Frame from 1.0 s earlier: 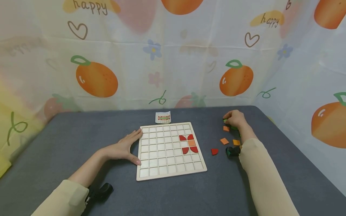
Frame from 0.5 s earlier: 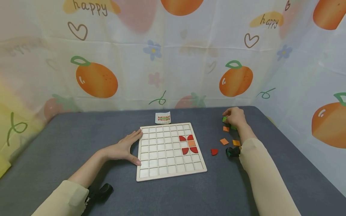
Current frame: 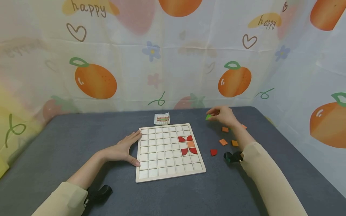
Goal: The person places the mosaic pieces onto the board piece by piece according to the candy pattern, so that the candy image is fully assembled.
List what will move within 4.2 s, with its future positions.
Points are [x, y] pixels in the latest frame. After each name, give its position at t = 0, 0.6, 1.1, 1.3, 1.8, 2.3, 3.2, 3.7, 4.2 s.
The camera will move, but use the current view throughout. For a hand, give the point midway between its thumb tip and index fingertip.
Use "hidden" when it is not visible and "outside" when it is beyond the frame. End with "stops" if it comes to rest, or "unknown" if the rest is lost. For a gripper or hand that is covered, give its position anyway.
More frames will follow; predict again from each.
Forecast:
light green square tile: [208, 117] [187, 136] [183, 144] stops
right hand: [205, 116] [184, 132] [179, 141] [179, 142] [179, 143] [178, 143] [185, 129] [202, 120] [223, 119]

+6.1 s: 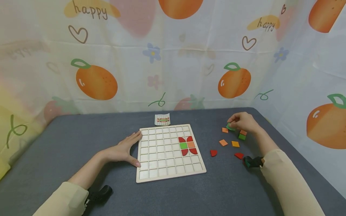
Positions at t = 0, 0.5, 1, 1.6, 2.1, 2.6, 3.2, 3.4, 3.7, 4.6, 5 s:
teal green square tile: [230, 127] [209, 128] [191, 135] [176, 145] stops
right hand: [224, 125] [204, 126] [186, 133] [172, 143] [172, 145] [172, 145] [177, 137] [184, 131] [200, 122] [226, 124] [226, 126]

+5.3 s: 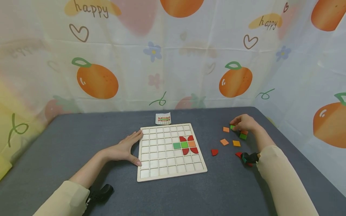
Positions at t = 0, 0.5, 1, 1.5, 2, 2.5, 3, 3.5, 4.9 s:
light green square tile: [232, 127] [232, 128] [233, 128] [228, 124] [209, 122] [191, 129] [173, 140] [169, 145] [169, 147]
right hand: [227, 126] [227, 127] [228, 128] [223, 123] [205, 122] [187, 126] [169, 137] [165, 144] [167, 138]

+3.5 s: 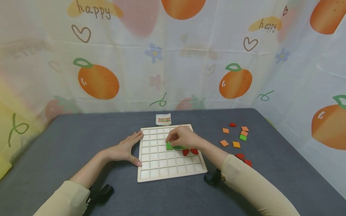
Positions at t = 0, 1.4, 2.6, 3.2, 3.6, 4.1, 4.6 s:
right hand: [165, 144] [168, 139] [212, 122] [235, 131] [238, 135] stops

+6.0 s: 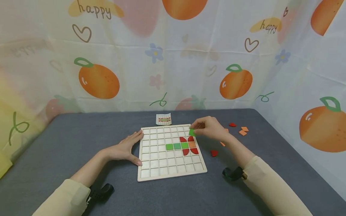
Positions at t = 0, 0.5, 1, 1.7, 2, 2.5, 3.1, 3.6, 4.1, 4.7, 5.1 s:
light green square tile: [192, 133] [167, 139] [161, 146] stops
right hand: [188, 131] [164, 137] [157, 144] [158, 147] [158, 146] [164, 138] [181, 129] [206, 123] [219, 128] stops

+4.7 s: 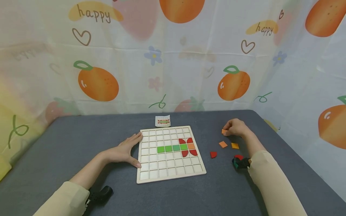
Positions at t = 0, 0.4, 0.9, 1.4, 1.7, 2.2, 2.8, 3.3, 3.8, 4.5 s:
orange square tile: [224, 131] [223, 131] [212, 129] [194, 135] [185, 144] [177, 153] stops
right hand: [220, 132] [220, 130] [208, 127] [189, 133] [180, 141] [172, 151] [173, 152] [173, 153] [173, 153] [183, 139]

